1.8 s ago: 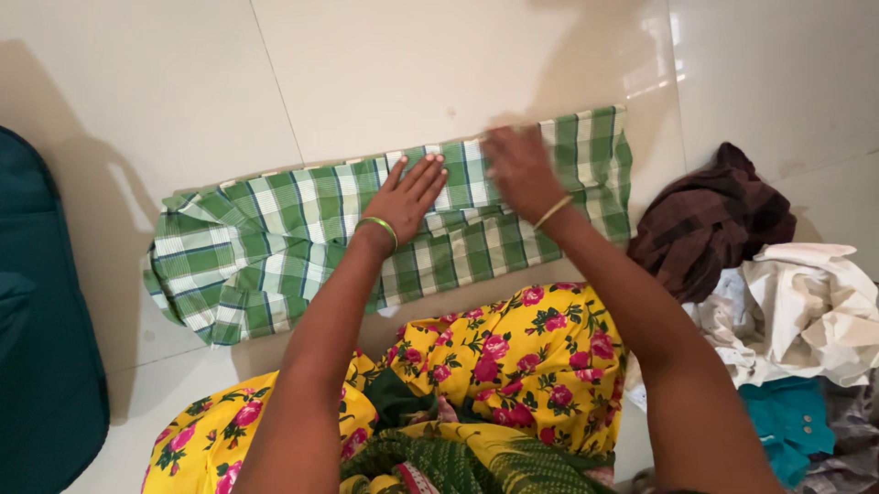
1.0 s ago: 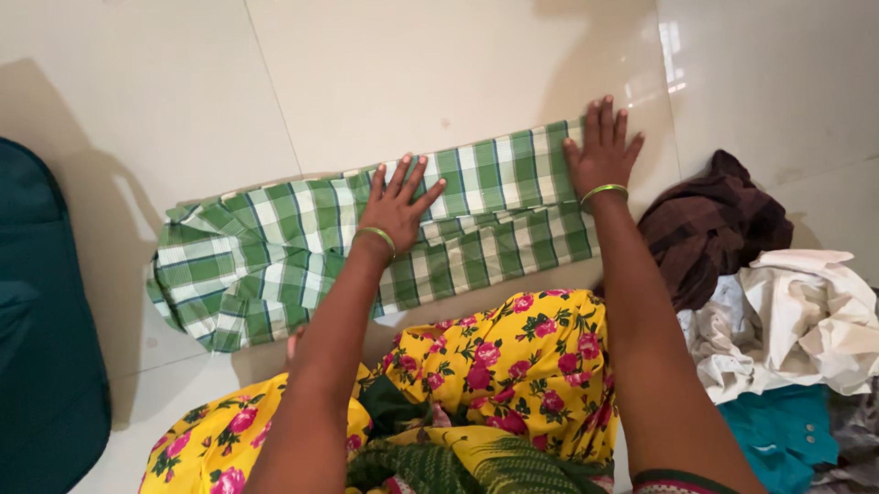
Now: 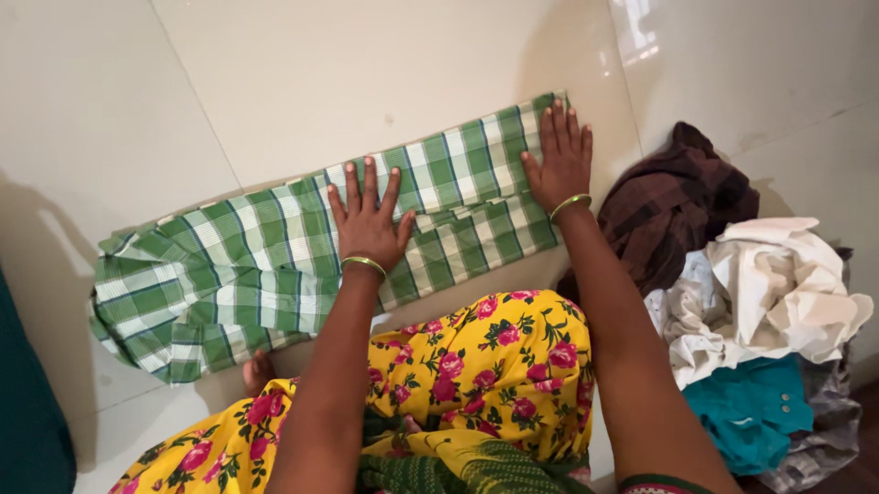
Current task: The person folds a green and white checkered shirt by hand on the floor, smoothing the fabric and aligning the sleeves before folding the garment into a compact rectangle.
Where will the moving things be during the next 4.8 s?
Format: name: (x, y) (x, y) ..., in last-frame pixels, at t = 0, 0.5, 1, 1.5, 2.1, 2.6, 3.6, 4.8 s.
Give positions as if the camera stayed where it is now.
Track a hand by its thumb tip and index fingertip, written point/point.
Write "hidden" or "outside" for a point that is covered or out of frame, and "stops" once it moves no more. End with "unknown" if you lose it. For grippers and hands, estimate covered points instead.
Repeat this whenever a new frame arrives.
green and white checkered shirt: (334, 247) (334, 247) (334, 247) (334, 247) (334, 247) (334, 247) (253, 308) (267, 317)
left hand: (414, 211)/(396, 168) (415, 190)/(396, 147) (425, 237)/(406, 192) (425, 241)/(403, 197) (416, 242)/(393, 199) (271, 301)/(233, 297) (217, 318)/(190, 305) (230, 298)/(225, 294)
right hand: (526, 152)/(550, 109) (526, 132)/(548, 87) (499, 172)/(497, 128) (526, 158)/(543, 113) (502, 209)/(508, 169) (496, 209)/(511, 167) (380, 292)/(364, 248) (354, 371)/(348, 346)

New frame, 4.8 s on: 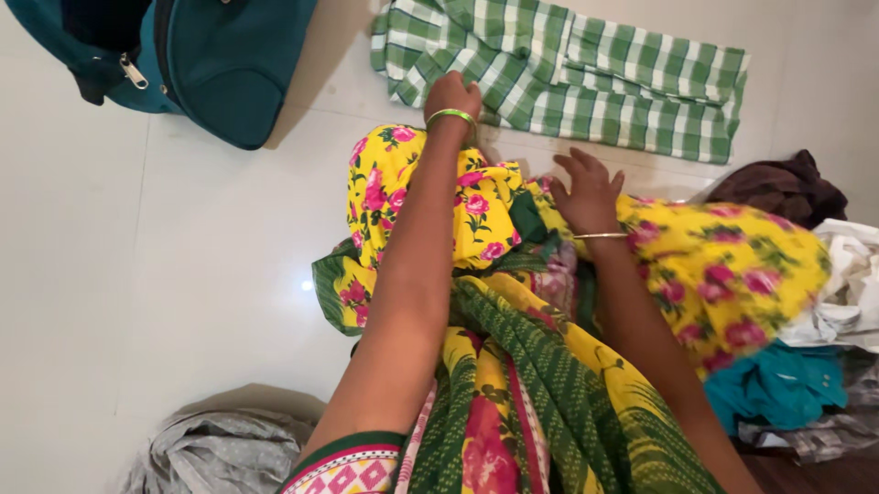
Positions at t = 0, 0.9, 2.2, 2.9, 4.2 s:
green and white checkered shirt: (556, 77) (573, 81) (578, 59) (578, 50) (568, 64)
left hand: (473, 82)/(460, 83) (452, 37)/(440, 13) (430, 0)/outside outside (449, 3)/outside
right hand: (552, 184)/(559, 161) (457, 14)/outside outside outside (516, 53)/(530, 18)

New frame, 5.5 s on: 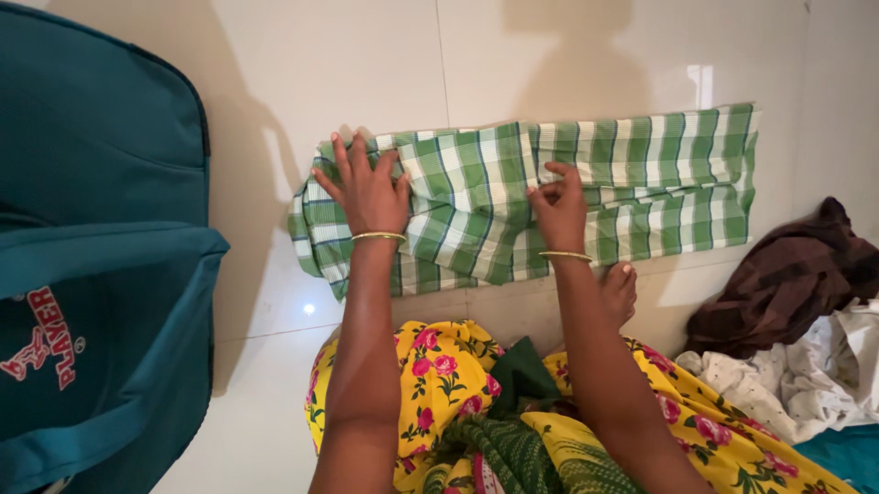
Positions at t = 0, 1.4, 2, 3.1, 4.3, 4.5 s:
left hand: (405, 178)/(395, 160) (422, 186)/(389, 143) (339, 175)/(323, 139) (474, 222)/(449, 177) (478, 225)/(462, 185) (478, 224)/(462, 184)
right hand: (530, 190)/(548, 166) (486, 176)/(505, 129) (510, 167)/(526, 129) (539, 219)/(561, 176) (698, 164)/(730, 126) (668, 164)/(700, 126)

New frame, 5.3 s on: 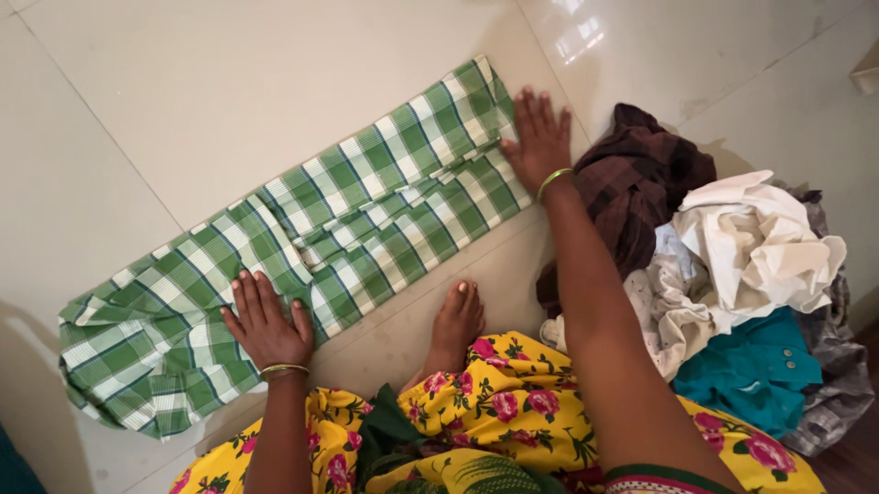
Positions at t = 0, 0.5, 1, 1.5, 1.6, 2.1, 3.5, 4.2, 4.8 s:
green and white checkered shirt: (295, 252) (295, 252) (292, 272) (299, 270) (298, 270) (294, 268) (255, 290) (274, 284) (274, 284)
right hand: (503, 142)/(521, 95) (542, 143)/(553, 130) (498, 150)/(532, 141) (497, 145)/(518, 152) (495, 148)/(512, 152) (487, 150)/(499, 138) (362, 250)/(350, 226) (380, 264)/(367, 238) (395, 243)/(385, 198)

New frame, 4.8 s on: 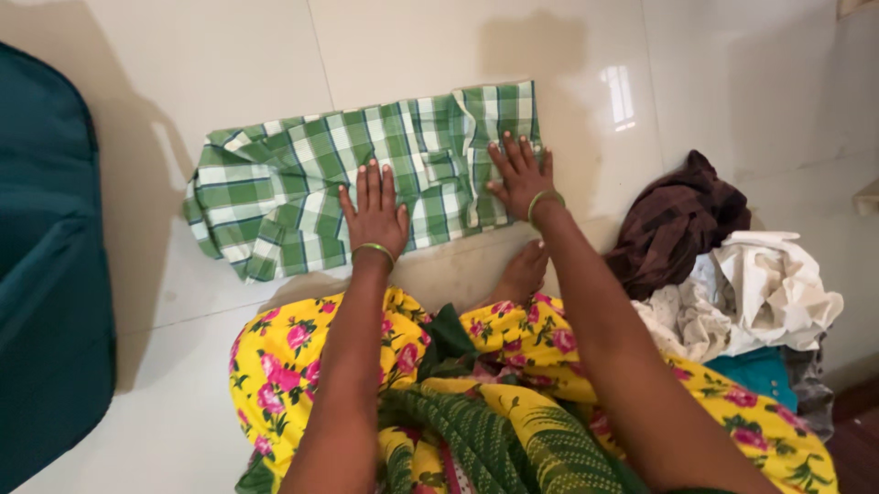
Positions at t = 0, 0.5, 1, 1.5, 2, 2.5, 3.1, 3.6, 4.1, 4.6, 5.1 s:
green and white checkered shirt: (365, 180) (365, 180) (365, 180) (365, 180) (365, 180) (365, 180) (365, 180) (384, 164) (381, 163) (384, 163) (389, 164)
left hand: (403, 208)/(384, 167) (403, 228)/(381, 193) (291, 391)/(251, 368) outside outside (511, 196)/(513, 180) (472, 188)/(448, 172) (471, 186)/(461, 182) (475, 188)/(470, 186) (475, 193)/(472, 198) (472, 194)/(475, 217)
right hand: (490, 186)/(496, 144) (487, 236)/(491, 204) (462, 190)/(462, 169) (550, 277)/(549, 255) (576, 278)/(581, 254) (577, 253)/(578, 228) (504, 233)/(502, 214) (491, 224)/(490, 199) (493, 228)/(490, 196) (495, 224)/(493, 195) (501, 222)/(490, 197)

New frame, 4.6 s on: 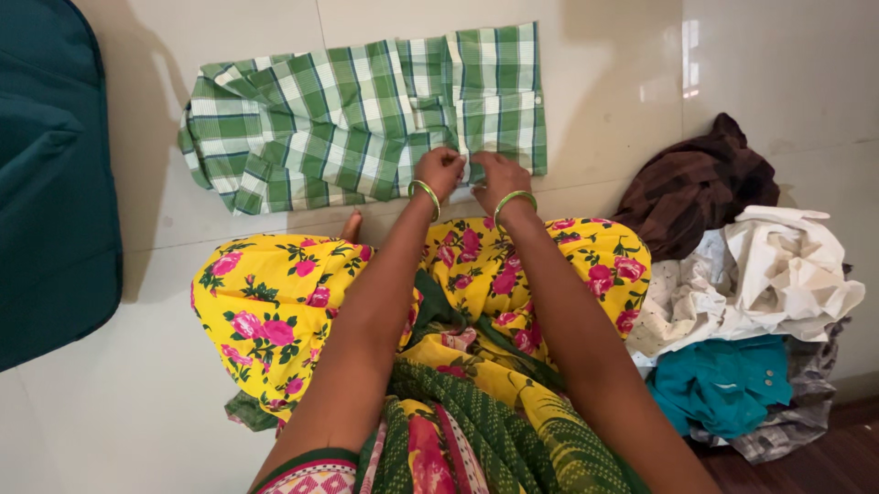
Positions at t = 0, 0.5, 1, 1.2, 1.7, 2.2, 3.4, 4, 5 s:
left hand: (464, 157)/(461, 162) (459, 158)/(463, 183) (463, 172)/(468, 166) (456, 170)/(454, 158) (461, 160)/(463, 145) (467, 163)/(476, 159) (455, 154)/(448, 156) (500, 127)/(496, 80) (524, 119)/(523, 72)
right hand: (475, 190)/(474, 159) (483, 189)/(473, 161) (476, 174)/(476, 159) (483, 163)/(484, 153) (493, 159)/(490, 152) (477, 176)/(484, 146) (466, 214)/(459, 164) (460, 229)/(463, 171) (454, 230)/(461, 176)

